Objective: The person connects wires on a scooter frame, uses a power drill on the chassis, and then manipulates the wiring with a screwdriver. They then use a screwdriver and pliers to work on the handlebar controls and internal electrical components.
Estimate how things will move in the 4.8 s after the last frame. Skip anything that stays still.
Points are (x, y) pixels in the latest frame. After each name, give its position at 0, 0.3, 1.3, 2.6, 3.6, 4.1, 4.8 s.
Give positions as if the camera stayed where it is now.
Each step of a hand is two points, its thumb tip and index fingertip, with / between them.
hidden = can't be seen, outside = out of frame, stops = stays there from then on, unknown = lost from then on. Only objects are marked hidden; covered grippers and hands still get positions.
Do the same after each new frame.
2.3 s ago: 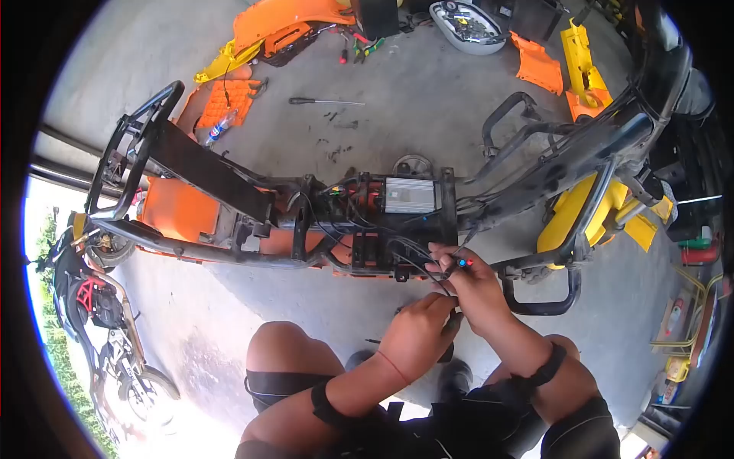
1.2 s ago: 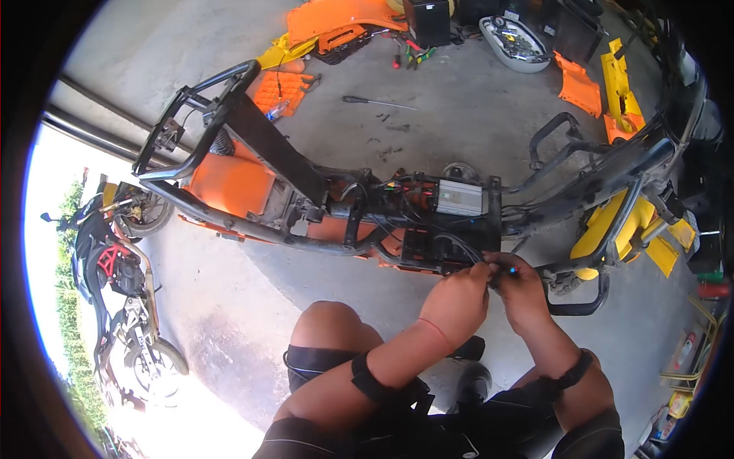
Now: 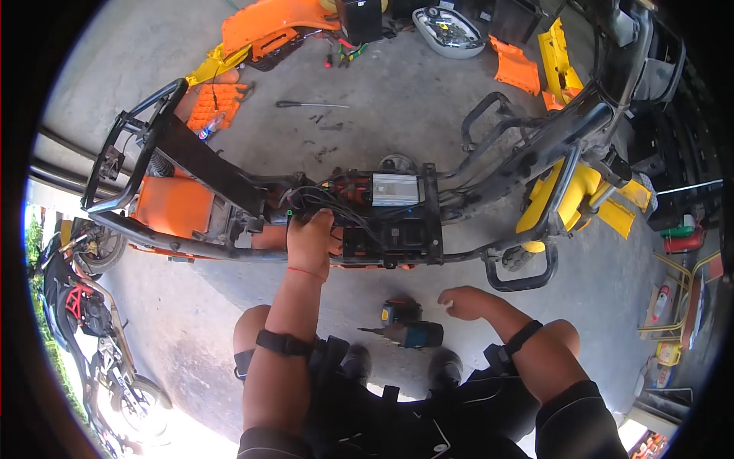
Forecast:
teal cordless drill: (409, 326) (388, 326) (359, 288) (182, 60) outside (214, 71) (246, 109)
black scooter frame: (358, 216) (358, 216) (313, 176) (205, 154) (221, 128) (219, 145) hidden
left hand: (330, 211)/(332, 208) (328, 219)/(333, 215) (167, 98)/(147, 104) (165, 123)/(160, 128) (173, 133)/(174, 137) (169, 138)/(173, 138) unknown
right hand: (448, 313)/(441, 302) (406, 325)/(391, 315) (379, 303)/(367, 297) (239, 88)/(314, 38) outside (204, 69)/(215, 62) unknown

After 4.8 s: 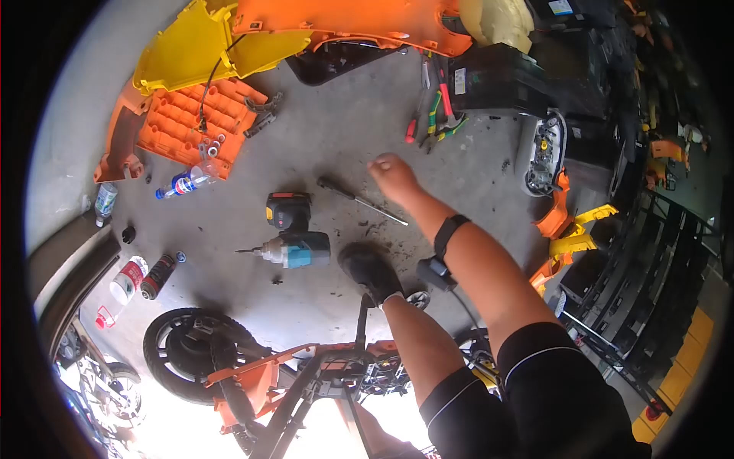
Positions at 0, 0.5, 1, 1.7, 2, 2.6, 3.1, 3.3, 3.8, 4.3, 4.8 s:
red and black screwdriver: (412, 124) (408, 137) (403, 153) (458, 439) outside (435, 407) (435, 412) (429, 408) (417, 406) hidden hidden
black scooter frame: hidden hidden (361, 376) outside outside outside (423, 444) (424, 442) (422, 442) (419, 448) (417, 454)

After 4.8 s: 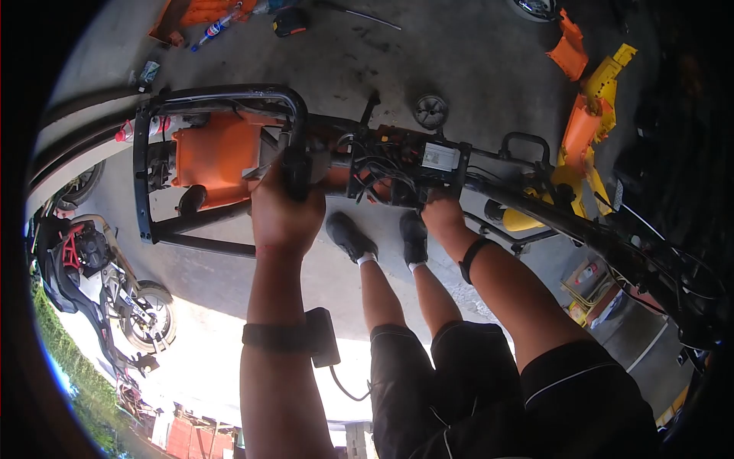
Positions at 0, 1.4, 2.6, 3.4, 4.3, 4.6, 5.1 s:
black scooter frame: (393, 161) (373, 168) (395, 162) (400, 162) (400, 157) (398, 156) (403, 159)
right hand: (434, 214)/(434, 210) (426, 221)/(428, 215) (439, 206)/(440, 208) (434, 211)/(434, 213) (437, 208)/(437, 208) (448, 198)/(450, 203) (438, 210)/(439, 207)

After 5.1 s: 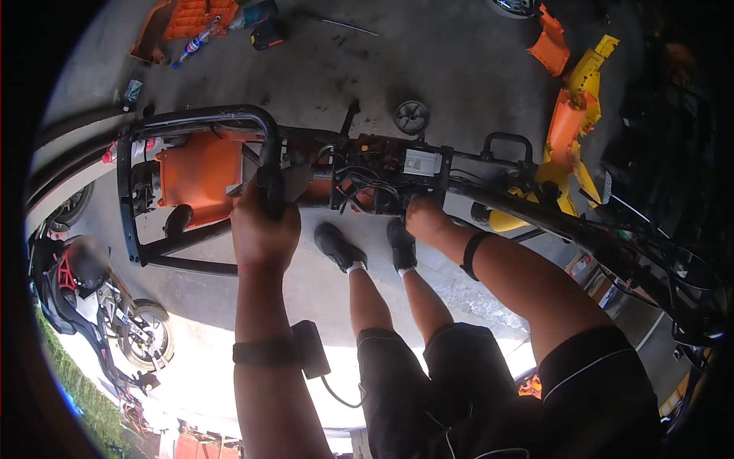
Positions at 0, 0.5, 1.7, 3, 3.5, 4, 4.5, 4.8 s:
red and black screwdriver: hidden hidden (423, 199) (405, 200) (422, 214) (415, 200) (422, 218) (421, 214)
black scooter frame: (377, 171) (369, 176) (370, 187) (389, 197) (364, 202) (330, 222) (312, 229) (315, 227)
left hand: (283, 197)/(277, 171) (282, 203)/(279, 173) (284, 201)/(284, 177) (226, 205)/(216, 201) (212, 215)/(207, 207) (215, 217)/(213, 210) (213, 217)/(212, 215) (213, 216)/(212, 216)
right hand: (421, 217)/(423, 213) (427, 221)/(427, 223) (422, 203)/(424, 193) (419, 210)/(416, 207) (423, 208)/(423, 209) (428, 205)/(423, 197) (419, 214)/(422, 219) (432, 207)/(435, 200)

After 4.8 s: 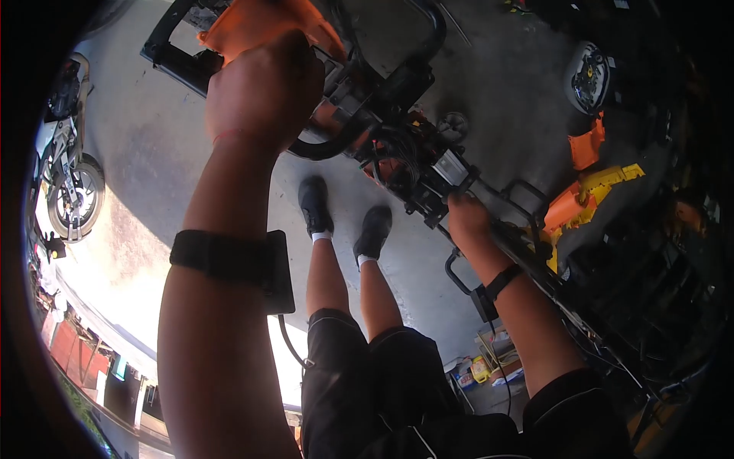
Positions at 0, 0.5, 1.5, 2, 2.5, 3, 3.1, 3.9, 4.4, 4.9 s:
red and black screwdriver: (443, 209) (450, 200) (442, 190) (456, 188) (454, 199) (459, 224) (456, 227) (446, 223) (445, 221) (435, 213)
black scooter frame: (407, 150) (420, 148) (443, 146) (441, 144) (440, 142) (439, 140) (436, 140) (432, 136) stops
right hand: (452, 209)/(458, 205) (447, 203)/(458, 194) (454, 207)/(443, 187) (457, 197)/(461, 179) (455, 200)/(457, 182) (451, 221)/(456, 215) (449, 224)/(455, 220) (441, 219)/(444, 220) (440, 217)/(444, 218) (430, 215)/(436, 212)

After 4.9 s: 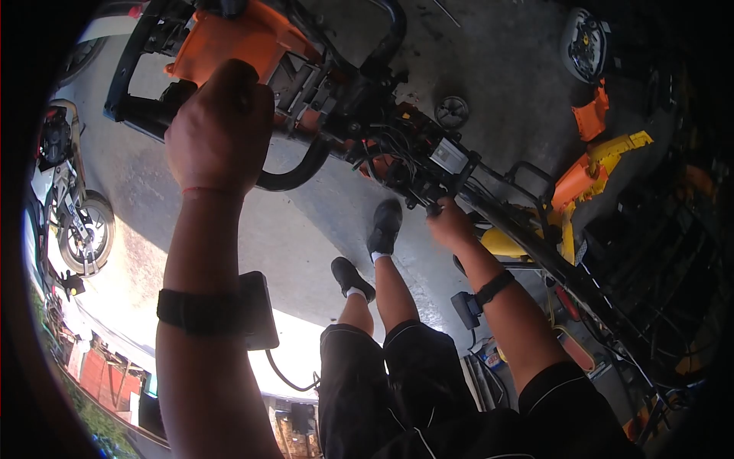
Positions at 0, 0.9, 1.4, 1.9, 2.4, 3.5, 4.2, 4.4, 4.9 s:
black scooter frame: (404, 140) (381, 127) (324, 143) (334, 150) (369, 152) (366, 152) (382, 157) stops

